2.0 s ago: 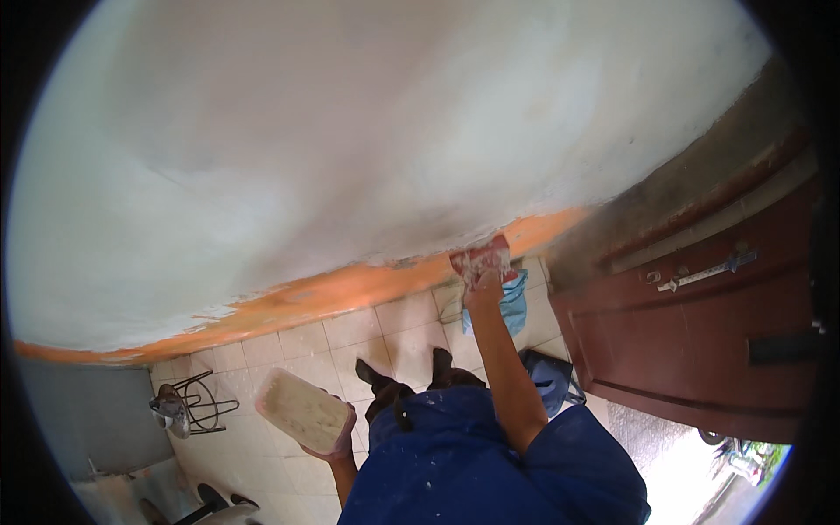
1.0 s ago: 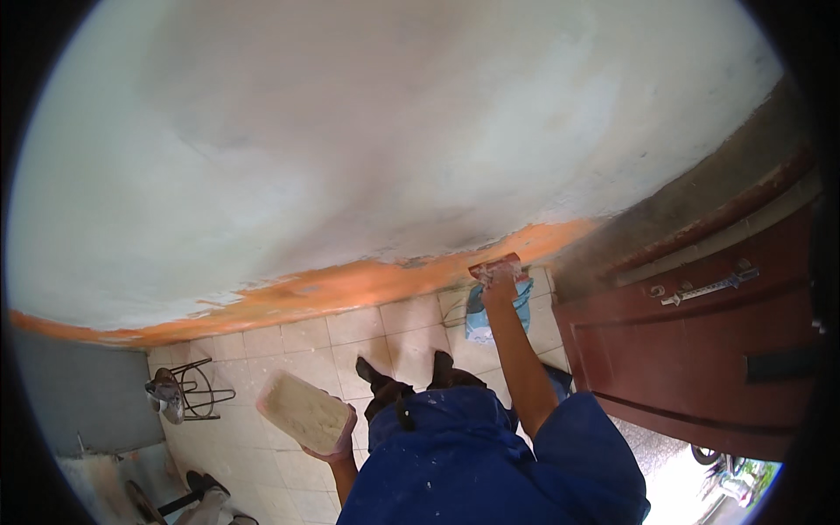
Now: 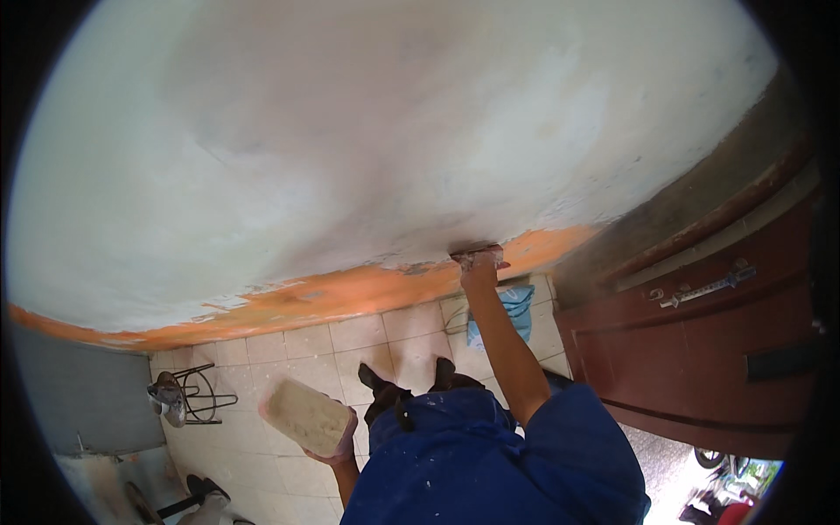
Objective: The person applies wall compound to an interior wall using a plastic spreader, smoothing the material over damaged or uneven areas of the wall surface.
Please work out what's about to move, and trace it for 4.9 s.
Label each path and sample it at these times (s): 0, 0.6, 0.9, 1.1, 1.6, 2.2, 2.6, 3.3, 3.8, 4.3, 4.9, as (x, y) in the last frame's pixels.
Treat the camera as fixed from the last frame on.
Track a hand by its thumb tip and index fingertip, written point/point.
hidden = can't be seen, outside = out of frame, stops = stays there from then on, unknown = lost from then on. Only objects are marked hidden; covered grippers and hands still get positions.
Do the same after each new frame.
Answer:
red plastic spreader: (480, 257) (490, 285) (478, 260) (481, 251) (491, 279) (523, 253) (505, 255) (442, 291) (413, 259) (412, 326) (384, 332)
pink rectangular tub of wall compound: (306, 416) (311, 409) (304, 422) (297, 426) (303, 418) (300, 410) (308, 408) (312, 397) (265, 393) (289, 365) (326, 359)
left hand: (298, 429)/(307, 401) (299, 422)/(311, 393) (294, 432)/(302, 403) (288, 437)/(297, 408) (291, 430)/(301, 401) (290, 422)/(301, 394) (303, 422)/(308, 395) (301, 408)/(317, 379) (256, 404)/(268, 375) (266, 373)/(285, 353) (296, 361)/(312, 342)
right hand: (482, 252)/(479, 249) (494, 278)/(491, 278) (477, 248)/(480, 251) (478, 249)/(485, 251) (501, 283)/(499, 278) (523, 256)/(523, 258) (512, 251)/(509, 251) (447, 287)/(447, 289) (412, 254)/(415, 254) (417, 336)/(425, 327) (390, 345)/(394, 327)

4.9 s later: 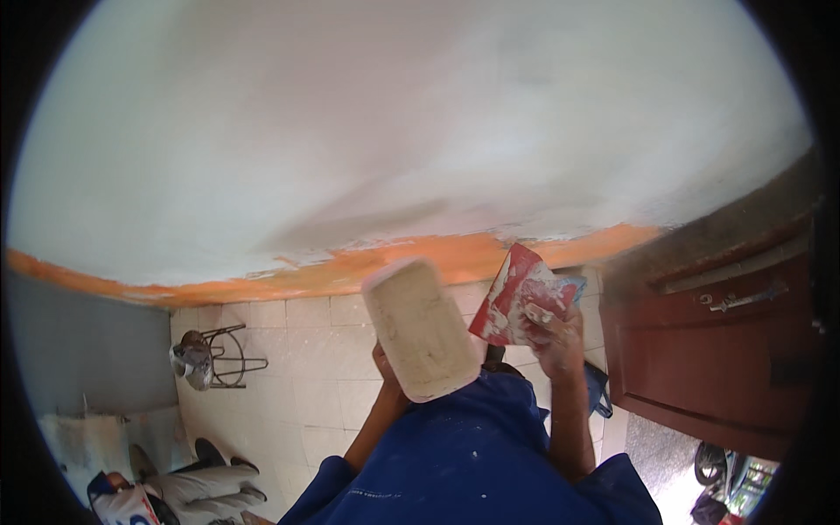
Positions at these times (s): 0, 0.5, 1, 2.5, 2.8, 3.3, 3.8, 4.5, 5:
red plastic spreader: (525, 299) (450, 336) (409, 380) (414, 352) (424, 352) (457, 351) (526, 338) (493, 264) (498, 239)
pink rectangular tub of wall compound: (421, 329) (433, 341) hidden (429, 359) (433, 358) (442, 356) (415, 346) (380, 353) (361, 333)
right hand: (533, 312)/(533, 295) (466, 356)/(474, 324) (423, 404)/(425, 364) (423, 371)/(428, 335) (430, 360)/(440, 329) (473, 342)/(475, 326) (540, 343)/(533, 316) (495, 267)/(499, 261) (500, 240)/(506, 237)

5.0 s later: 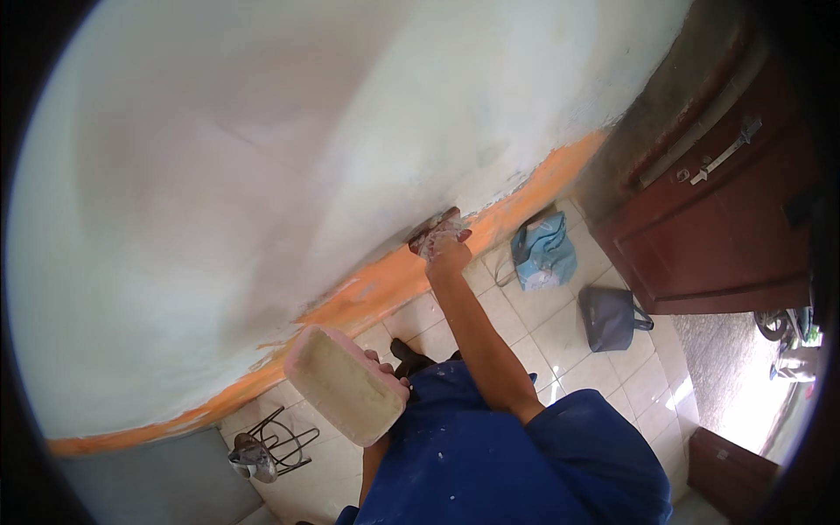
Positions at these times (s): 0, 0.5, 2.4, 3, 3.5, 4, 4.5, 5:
red plastic spreader: (440, 232) (426, 242) (460, 250) (436, 241) (465, 238) (452, 237) (470, 255) (458, 232)
pink rectangular tub of wall compound: (345, 385) (336, 375) (330, 395) (324, 406) (324, 416) (322, 406) stops
left hand: (331, 385)/(358, 356) (324, 375)/(355, 344) (316, 401)/(340, 365) (313, 413)/(330, 376) (312, 424)/(332, 385) (309, 415)/(330, 376) (309, 407)/(334, 372) (305, 411)/(324, 372)
right hand: (441, 233)/(447, 226) (426, 247)/(434, 238) (462, 247)/(465, 244) (434, 243)/(435, 240) (471, 242)/(476, 241) (453, 238)/(462, 235) (472, 255)/(475, 255) (459, 230)/(463, 229)

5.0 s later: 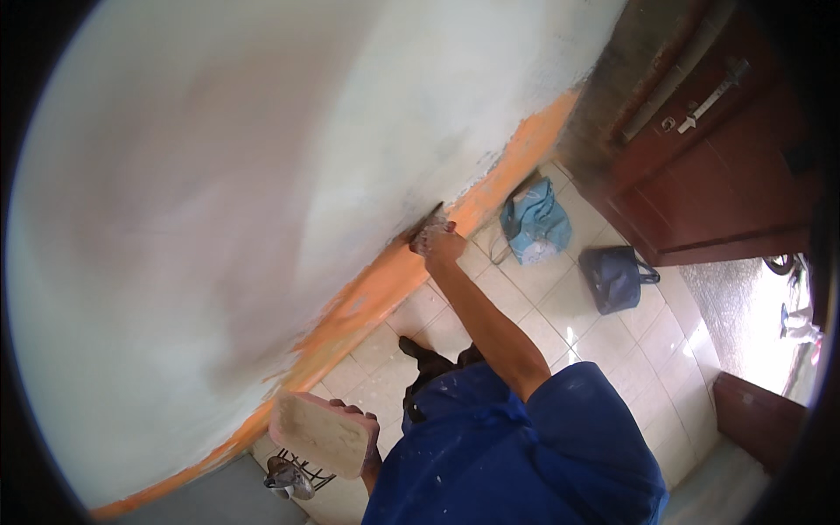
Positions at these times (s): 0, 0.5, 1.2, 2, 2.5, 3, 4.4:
red plastic spreader: (430, 228) (456, 247) (424, 241) (392, 244) (415, 233) (410, 264) (407, 238)
pink rectangular tub of wall compound: (323, 433) (328, 429) (339, 432) (335, 437) (339, 446) (333, 439) (329, 430)
left hand: (312, 444)/(321, 404) (314, 436)/(332, 397) (327, 439)/(345, 400) (323, 446)/(337, 407) (328, 455)/(337, 415) (325, 450)/(332, 407) (316, 440)/(330, 400)
right hand: (431, 226)/(435, 225) (454, 244)/(460, 243) (432, 238)/(436, 235) (391, 255)/(391, 249) (423, 230)/(423, 233) (419, 270)/(418, 264) (407, 245)/(407, 238)

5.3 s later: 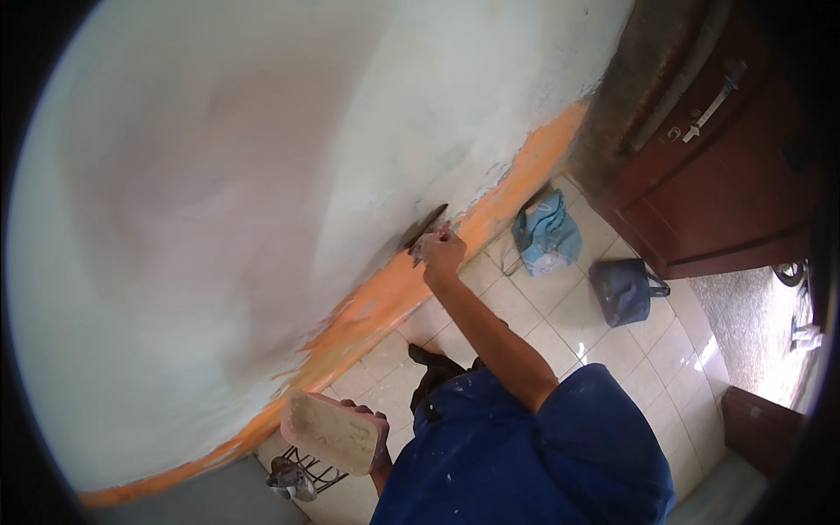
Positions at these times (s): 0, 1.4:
red plastic spreader: (429, 235) (464, 244)
right hand: (423, 237)/(425, 241) (462, 251)/(462, 246)

